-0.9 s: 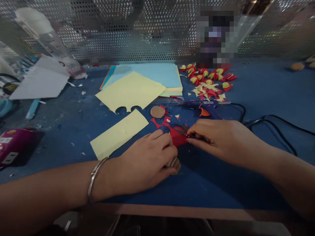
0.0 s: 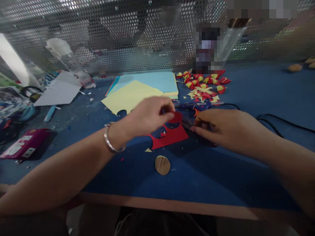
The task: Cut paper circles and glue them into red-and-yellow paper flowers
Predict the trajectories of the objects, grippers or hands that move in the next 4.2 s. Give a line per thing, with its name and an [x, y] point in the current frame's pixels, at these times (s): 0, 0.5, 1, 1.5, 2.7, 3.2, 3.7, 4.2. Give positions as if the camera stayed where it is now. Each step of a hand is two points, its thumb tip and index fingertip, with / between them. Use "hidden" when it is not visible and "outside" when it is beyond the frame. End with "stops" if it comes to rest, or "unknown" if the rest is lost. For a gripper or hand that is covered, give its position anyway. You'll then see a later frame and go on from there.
red paper circle: [176, 118] [177, 120] [183, 120] [183, 121] [166, 135] stops
round wooden disc: [162, 165] [162, 165] [162, 165] [162, 165] [147, 153] [147, 153] hidden hidden
left hand: [170, 114]/[170, 115] [176, 121]/[173, 122] [132, 129]/[124, 124] [171, 183]/[166, 160] [169, 135]/[170, 134] [168, 135]/[170, 133] [169, 140]/[170, 135] [168, 141]/[169, 138]
right hand: [194, 128]/[200, 129] [188, 129]/[179, 126] [193, 123]/[190, 122] [190, 122]/[189, 122] [174, 145]/[170, 143] [172, 137]/[173, 140] [170, 137]/[175, 141] [169, 139]/[173, 141]

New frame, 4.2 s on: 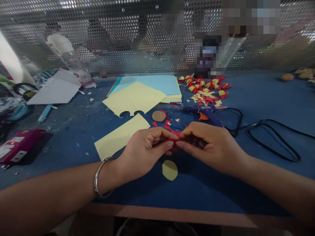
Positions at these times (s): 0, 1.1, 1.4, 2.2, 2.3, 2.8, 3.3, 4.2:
red paper circle: [175, 137] [173, 144] [173, 146] [174, 145] [174, 145] [176, 142] [173, 145] [177, 144]
left hand: [177, 145]/[178, 142] [167, 149]/[169, 152] [169, 151]/[165, 155] [166, 152]/[165, 153] [167, 152]/[165, 153] [163, 150]/[162, 149] [174, 149]/[174, 143] [171, 147]/[172, 148]
right hand: [178, 143]/[181, 144] [179, 148]/[181, 152] [180, 149]/[184, 154] [187, 148]/[184, 150] [184, 149]/[184, 152] [189, 143]/[188, 152] [187, 147]/[192, 155] [187, 145]/[188, 153]

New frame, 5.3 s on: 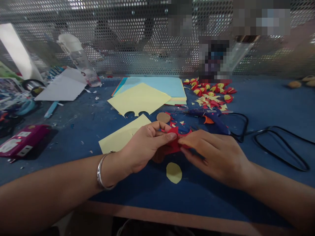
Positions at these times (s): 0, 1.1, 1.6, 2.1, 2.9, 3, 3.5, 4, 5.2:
red paper circle: [175, 136] [181, 140] [181, 140] [180, 144] [178, 148] [178, 148] [181, 142] [182, 144] [184, 142]
left hand: [180, 132]/[168, 133] [184, 149]/[183, 147] [179, 146]/[180, 151] [177, 151]/[175, 154] [172, 152]/[170, 158] [173, 153]/[170, 158] [180, 151]/[173, 157] [180, 151]/[176, 156] [184, 138]/[179, 146]
right hand: [186, 147]/[180, 146] [186, 141]/[186, 145] [184, 142]/[185, 145] [185, 144]/[184, 148] [185, 147]/[187, 153] [186, 147]/[188, 153] [189, 144]/[189, 151] [188, 145]/[188, 150] [189, 140]/[190, 146]

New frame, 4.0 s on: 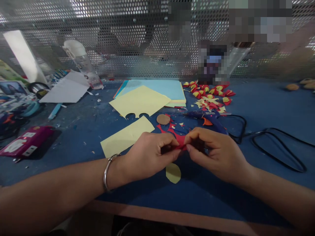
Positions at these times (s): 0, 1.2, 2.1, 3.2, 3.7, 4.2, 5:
red paper circle: [181, 145] [183, 142] [180, 153] stops
yellow paper circle: [173, 173] [173, 173] [174, 174] [175, 141] [177, 142] [179, 143] [178, 145]
left hand: [179, 152]/[175, 156] [182, 139]/[178, 147] [172, 174]/[172, 169] [180, 140]/[171, 135] [187, 147]/[183, 148] [181, 147]/[182, 149] [178, 150]/[178, 149]
right hand: [186, 146]/[186, 150] [188, 141]/[188, 146] [188, 153]/[190, 156] [189, 145]/[182, 141] [188, 145]/[185, 150] [186, 144]/[185, 146] [185, 145]/[185, 150]

